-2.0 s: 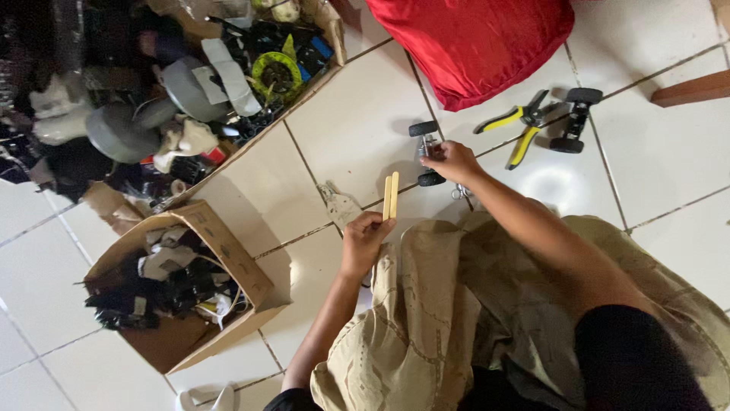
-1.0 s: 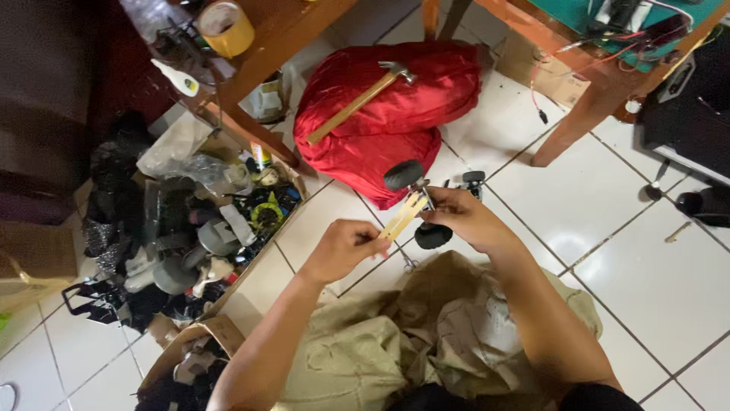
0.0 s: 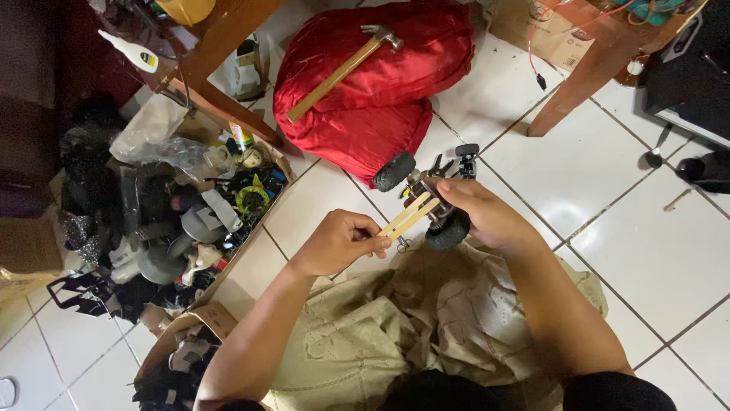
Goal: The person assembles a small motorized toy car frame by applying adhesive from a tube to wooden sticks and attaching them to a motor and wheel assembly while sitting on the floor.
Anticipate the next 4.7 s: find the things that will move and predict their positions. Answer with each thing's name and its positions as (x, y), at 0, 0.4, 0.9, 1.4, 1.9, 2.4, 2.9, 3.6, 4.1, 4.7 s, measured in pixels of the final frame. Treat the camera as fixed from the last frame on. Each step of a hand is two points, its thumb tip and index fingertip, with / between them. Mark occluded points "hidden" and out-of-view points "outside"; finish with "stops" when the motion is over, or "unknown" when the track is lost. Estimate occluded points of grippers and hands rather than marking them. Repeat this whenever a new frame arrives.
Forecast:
motor and axle assembly with two black wheels: (424, 201) (422, 204) (423, 204) (421, 201) (422, 193) (424, 188) (429, 180) (432, 177) stops
wooden craft stick: (404, 215) (405, 216) (406, 215) (403, 214) (398, 209) (396, 204) (398, 191) (399, 185) stops
wooden craft stick: (413, 219) (412, 223) (412, 223) (408, 222) (404, 216) (403, 212) (404, 201) stops
left hand: (386, 243)/(383, 249) (389, 246)/(385, 252) (387, 244)/(383, 249) (385, 239)/(377, 246) (380, 230)/(378, 233) (378, 224)/(376, 229) (376, 213)/(376, 211) (357, 196)/(363, 190) (369, 208)/(367, 193) (372, 209)/(369, 192)
right hand: (441, 183)/(413, 185) (428, 204)/(413, 187) (426, 205)/(417, 185) (424, 202)/(418, 190) (428, 193)/(420, 179) (432, 188)/(422, 177) (437, 176)/(424, 166) (440, 173)/(423, 170) stops

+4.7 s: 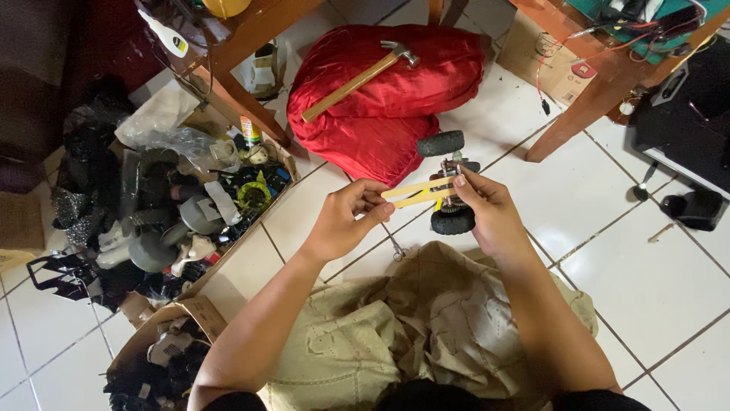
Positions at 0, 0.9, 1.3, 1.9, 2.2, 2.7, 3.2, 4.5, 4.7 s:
left hand: (390, 207)/(387, 192) (355, 180)/(384, 186) (384, 195)/(391, 191) (379, 190)/(386, 187) (381, 192)/(387, 188) (385, 193)/(389, 193) stops
right hand: (460, 179)/(442, 173) (458, 178)/(438, 172) (451, 178)/(435, 171) (454, 177)/(437, 171) (453, 176)/(436, 171) (450, 180)/(433, 172) (448, 182)/(431, 172) stops

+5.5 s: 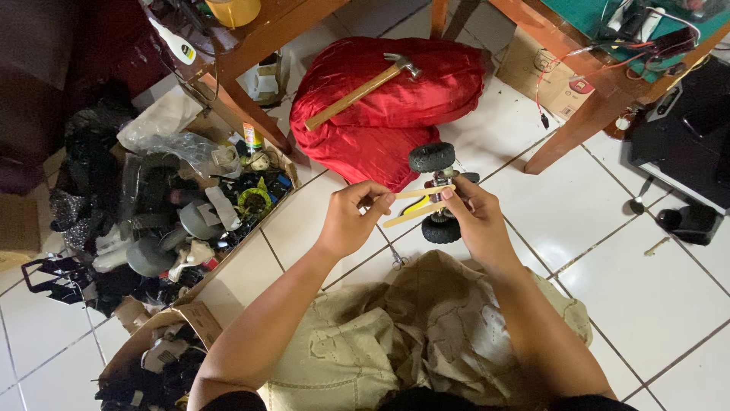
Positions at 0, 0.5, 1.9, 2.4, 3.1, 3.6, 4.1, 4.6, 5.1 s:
motor and axle assembly with two black wheels: (439, 192) (441, 183) (425, 177) (423, 178) (456, 136) (457, 138) (457, 154) (446, 181) (430, 173)
wooden craft stick: (419, 193) (414, 181) (398, 177) (396, 176) (441, 115) (439, 121) (440, 136) (420, 180) (409, 173)
wooden craft stick: (414, 215) (422, 206) (332, 237) stops
left hand: (391, 198)/(389, 200) (407, 215)/(405, 213) (416, 180)/(416, 178) (415, 179)/(415, 176) (389, 163)/(377, 146) (427, 185)/(410, 142) (395, 179)/(382, 141) (228, 142)/(225, 145) (190, 73)/(142, 63)
right hand: (445, 192)/(435, 189) (447, 180)/(436, 175) (431, 176)/(420, 170) (427, 178)/(421, 165) (465, 136)/(454, 131) (465, 140)/(457, 131) (463, 157)/(454, 149) (450, 185)/(446, 169) (435, 170)/(425, 163)

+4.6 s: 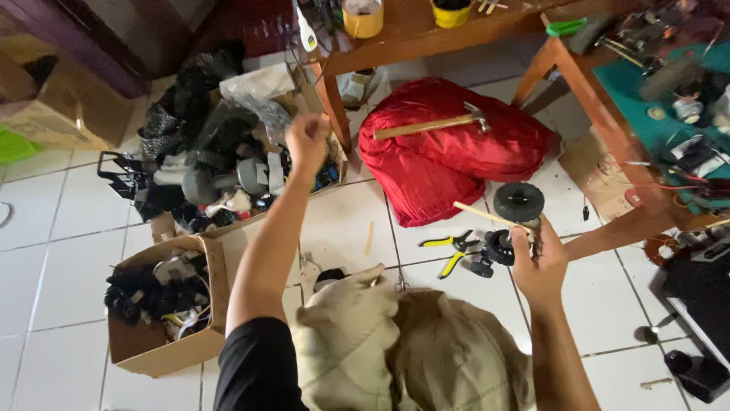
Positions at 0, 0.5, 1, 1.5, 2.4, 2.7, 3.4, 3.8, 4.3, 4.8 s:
motor and axle assembly with two black wheels: (516, 226) (501, 213) (500, 216) (489, 228) (501, 279) (508, 295) (500, 297) (501, 296) (511, 294) (547, 282)
wooden craft stick: (490, 216) (480, 206) (479, 207) (489, 222) (513, 258) (515, 272) (511, 278) (512, 276) (517, 295) (523, 313)
small white glue bottle: (306, 31) (306, 31) (305, 30) (314, 37) (519, 244) (551, 253) (549, 256) (547, 254) (549, 192) (549, 205)
left hand: (325, 122)/(321, 123) (315, 54)/(281, 34) (307, 53)/(283, 30) (302, 42)/(297, 36) (446, 242)/(451, 242) (473, 252)/(490, 251) (464, 255)/(486, 250) (463, 251)/(479, 247) (447, 203)/(461, 208) (468, 212)/(482, 210)
right hand: (518, 231)/(520, 215) (508, 212)/(498, 203) (506, 213)/(496, 206) (488, 244)/(501, 216) (521, 308)/(527, 260) (513, 312)/(523, 272) (513, 319)/(518, 279) (516, 318)/(520, 278) (523, 312)/(526, 282) (560, 285)/(530, 249)

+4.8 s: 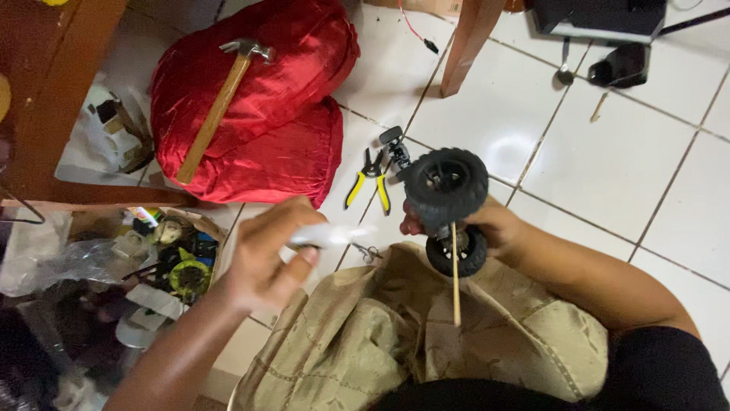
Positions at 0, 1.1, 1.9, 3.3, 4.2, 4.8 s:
motor and axle assembly with two black wheels: (449, 215) (429, 240) (425, 245) (435, 206) stops
wooden craft stick: (455, 274) (449, 223) (443, 228) (413, 214) stops
small white glue bottle: (325, 236) (399, 228) (408, 225) (334, 220) (336, 218) (340, 218)
left hand: (307, 245)/(318, 225) (383, 238)/(390, 223) (390, 235)/(400, 224) (371, 223)/(353, 223) (369, 216)/(351, 222) (372, 216)/(353, 222)
right hand: (460, 216)/(409, 189) (433, 228)/(408, 229) (429, 232)/(404, 240) (443, 200)/(445, 185) (445, 213)/(437, 194) (448, 215)/(440, 197)

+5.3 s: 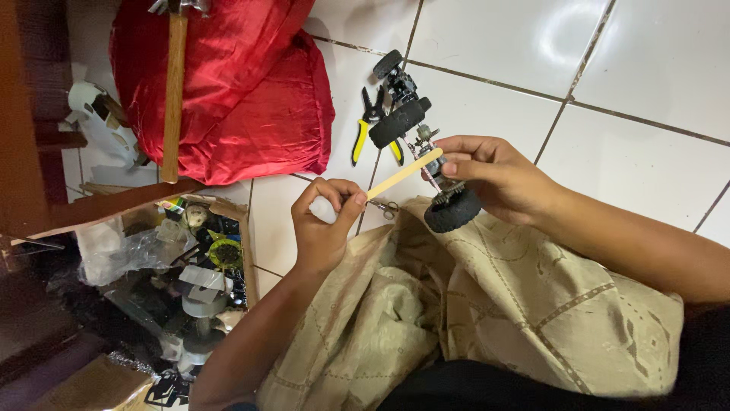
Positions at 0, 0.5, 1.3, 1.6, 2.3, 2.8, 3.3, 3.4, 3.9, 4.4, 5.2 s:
motor and axle assembly with two black wheels: (432, 167) (432, 172) (429, 183) (435, 181) (439, 199) (441, 200) (450, 196) (450, 196) (451, 192) (479, 131) (475, 105)
wooden craft stick: (404, 174) (404, 177) (409, 179) (418, 178) (443, 175) (449, 169) (459, 166) (460, 165) (465, 158) (483, 99) (443, 110)
small white glue bottle: (323, 208) (321, 211) (319, 194) (361, 212) (373, 212) (376, 214) (369, 211) (374, 212) (379, 205) (358, 168) (356, 177)
left hand: (360, 196)/(338, 207) (358, 197)/(337, 209) (355, 196)/(335, 196) (360, 219)/(367, 205) (353, 221)/(354, 202) (356, 224)/(355, 205) (351, 222)/(351, 204) (355, 222)/(354, 204) (364, 218)/(359, 200) (363, 178)/(355, 166) (360, 186)/(355, 169)
right hand: (448, 165)/(430, 150) (449, 176)/(429, 164) (446, 189)/(440, 181) (442, 196)/(447, 176) (449, 219)/(450, 185) (446, 218)/(450, 179) (457, 214)/(464, 180) (456, 214)/(463, 179) (458, 209)/(467, 176) (484, 151)/(494, 117) (493, 99)/(477, 95)

